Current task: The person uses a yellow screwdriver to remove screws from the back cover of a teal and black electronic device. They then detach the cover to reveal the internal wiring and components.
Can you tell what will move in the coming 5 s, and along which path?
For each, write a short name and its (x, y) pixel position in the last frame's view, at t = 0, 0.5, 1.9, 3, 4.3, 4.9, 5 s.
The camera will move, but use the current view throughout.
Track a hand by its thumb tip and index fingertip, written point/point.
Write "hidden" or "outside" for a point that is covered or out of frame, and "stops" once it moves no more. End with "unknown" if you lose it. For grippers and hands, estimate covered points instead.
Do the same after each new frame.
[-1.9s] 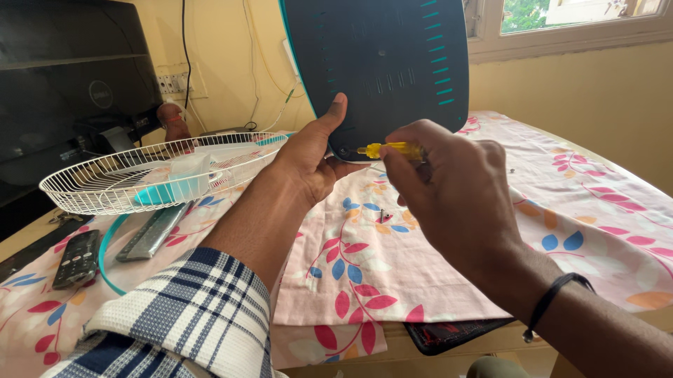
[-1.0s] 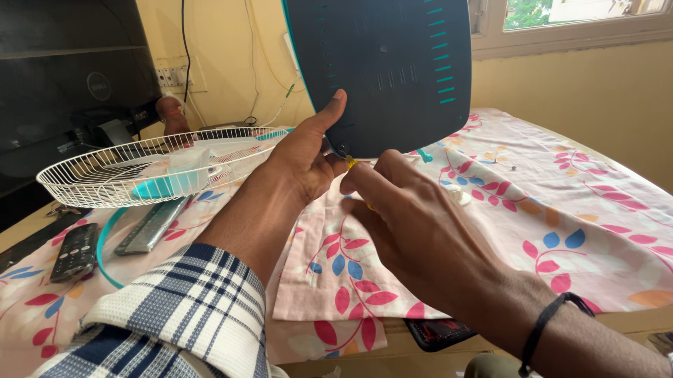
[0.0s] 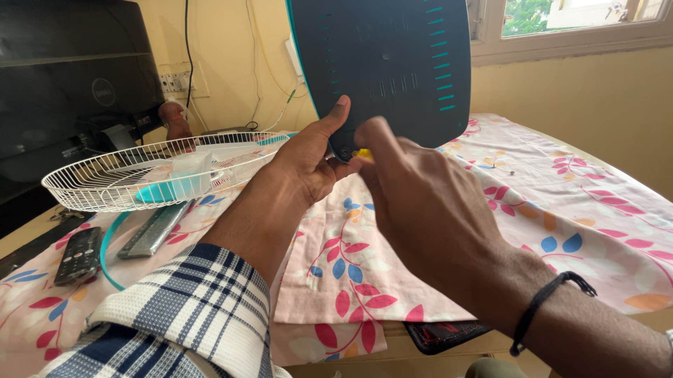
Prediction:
yellow screwdriver: (365, 154) (368, 156) (378, 157) (391, 163) (384, 173) (384, 180) (385, 181)
right hand: (356, 165)/(368, 143) (375, 162)/(381, 154) (379, 158)/(403, 162) (396, 162)/(402, 158) (389, 181)/(383, 167) (388, 199)/(387, 165) (389, 194)/(394, 169)

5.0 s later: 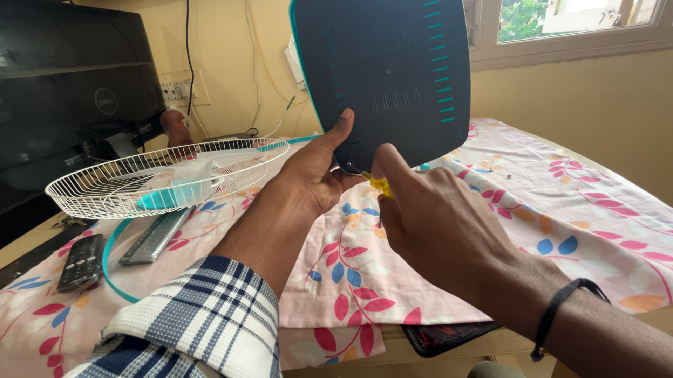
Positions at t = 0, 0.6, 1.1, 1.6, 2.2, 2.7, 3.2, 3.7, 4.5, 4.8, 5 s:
yellow screwdriver: (381, 186) (387, 182) (384, 184) (396, 172) (394, 178) (393, 176) (387, 169) (376, 179) (385, 176) (376, 177) (380, 180)
right hand: (384, 199)/(389, 174) (388, 192)/(377, 183) (377, 193)/(370, 167) (405, 184)/(403, 159) (402, 187)/(405, 178) (404, 187)/(403, 171) (386, 183)/(375, 164) (384, 194)/(381, 177) (391, 181)/(388, 167) (397, 201)/(378, 186) (405, 211)/(384, 196)

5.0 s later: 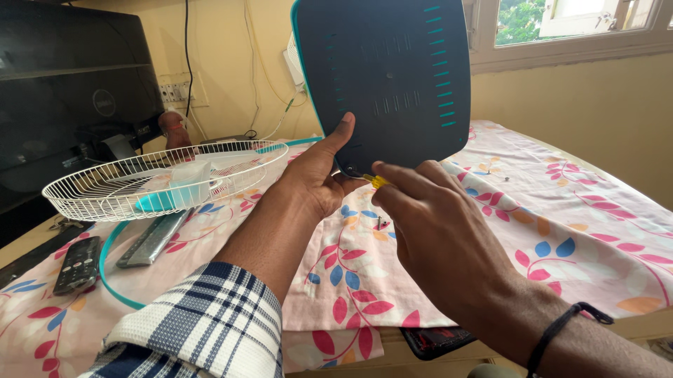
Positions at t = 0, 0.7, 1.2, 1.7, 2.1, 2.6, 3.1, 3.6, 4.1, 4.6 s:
yellow screwdriver: (379, 183) (381, 194) (378, 190) (385, 184) (372, 177) (394, 179) (403, 177) (403, 176) (400, 176) (392, 179)
right hand: (403, 214)/(382, 199) (392, 210)/(389, 194) (390, 211)/(387, 187) (384, 190)/(401, 183) (395, 193)/(380, 182) (396, 188)/(393, 155) (403, 185)/(404, 164) (412, 180)/(409, 171) (409, 179)/(407, 173) (388, 186)/(393, 167)

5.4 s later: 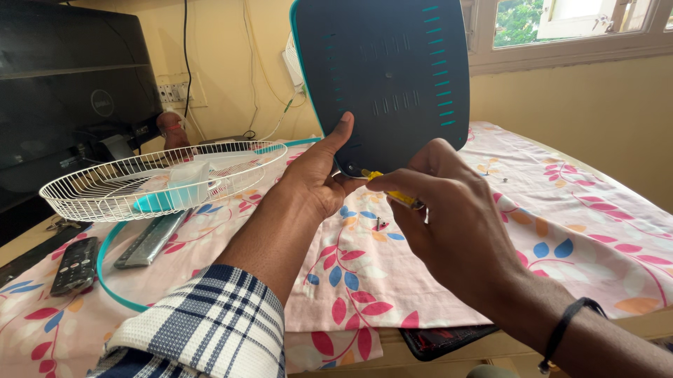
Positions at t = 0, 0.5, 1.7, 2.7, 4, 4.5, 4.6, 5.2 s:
yellow screwdriver: (389, 188) (440, 182) hidden (493, 224) stops
black vented base cover: (388, 76) (387, 81) (381, 74) (383, 83) (398, 143) stops
teal table fan body: (382, 76) (381, 81) (375, 74) (377, 83) (394, 141) stops
black rubber foot: (350, 168) (349, 173) (346, 165) (366, 163) (391, 186) (394, 175) (391, 174) (364, 178)
small metal screw: (350, 168) (348, 173) (345, 166) (365, 165) (389, 188) hidden hidden hidden
left hand: (348, 117)/(358, 135) (347, 121)/(356, 139) (335, 111)/(344, 130) (336, 123)/(346, 140) (318, 194)/(305, 201) (392, 179)/(386, 179) (391, 181)/(386, 182) (360, 183)/(358, 175)
right hand: (392, 201)/(376, 182) (440, 196)/(439, 172) (347, 168)/(349, 145) (358, 172)/(366, 154) (384, 197)/(391, 180) (391, 185)/(395, 174) (389, 183)/(391, 175) (377, 182)/(365, 179)

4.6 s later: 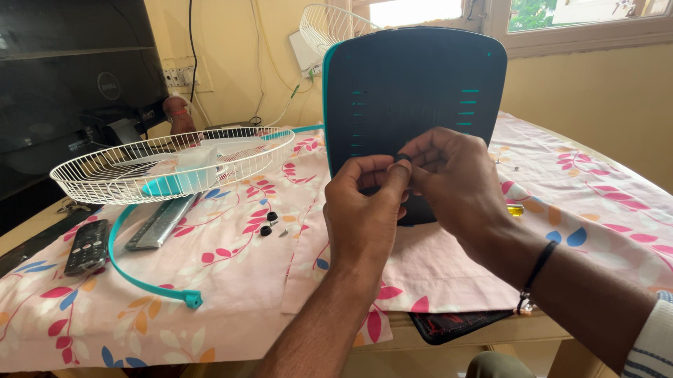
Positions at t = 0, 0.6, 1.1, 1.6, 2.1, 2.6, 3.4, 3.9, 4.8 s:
black rubber foot: (403, 160) (375, 163) (378, 164) (380, 178) (355, 203) (355, 217) (335, 219) (283, 216) hidden
small metal screw: hidden hidden (375, 170) (376, 184) hidden hidden hidden hidden hidden
left hand: (404, 166)/(398, 168) (372, 168)/(368, 160) (374, 174)/(372, 162) (367, 185)/(372, 178) (282, 225)/(276, 211) (271, 226)/(273, 207) (337, 229)/(331, 216) (278, 221)/(283, 205) (335, 184)/(328, 168)
right hand: (401, 169)/(403, 161) (388, 168)/(376, 164) (395, 162)/(388, 164) (391, 175)/(391, 172) (364, 197)/(358, 197) (363, 215)/(358, 210) (357, 217)/(348, 221) (372, 212)/(365, 216) (470, 174)/(494, 157)

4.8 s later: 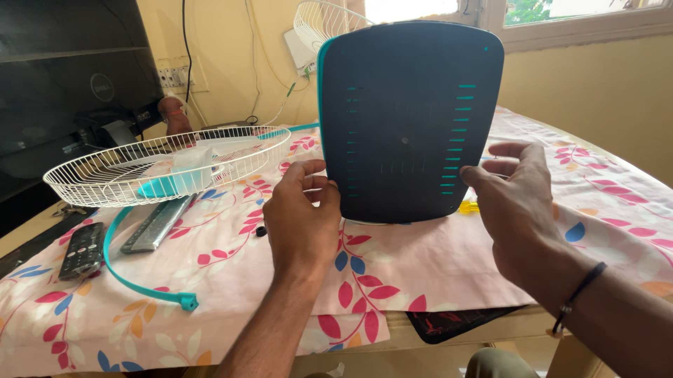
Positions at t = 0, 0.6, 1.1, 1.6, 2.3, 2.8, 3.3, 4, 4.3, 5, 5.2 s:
black vented base cover: (407, 124) (409, 129) (355, 139) (291, 113) (219, 224) (255, 213) (265, 216) stops
left hand: (329, 183)/(322, 167) (336, 183)/(325, 179) (298, 191)/(285, 184) (265, 178)/(276, 169) (115, 201)/(202, 196) (203, 225)/(216, 205) (233, 224)/(264, 241) (310, 214)/(315, 211) (334, 208)/(331, 197) (325, 205)/(311, 197) (319, 189)/(298, 179)
right hand: (465, 171)/(490, 153) (463, 163)/(488, 155) (420, 160)/(424, 148) (348, 150)/(362, 136) (325, 241)/(311, 221) (371, 221)/(362, 203) (394, 215)/(389, 203) (447, 192)/(469, 184) (465, 192)/(468, 180) (485, 207)/(485, 190) (480, 199)/(483, 194)

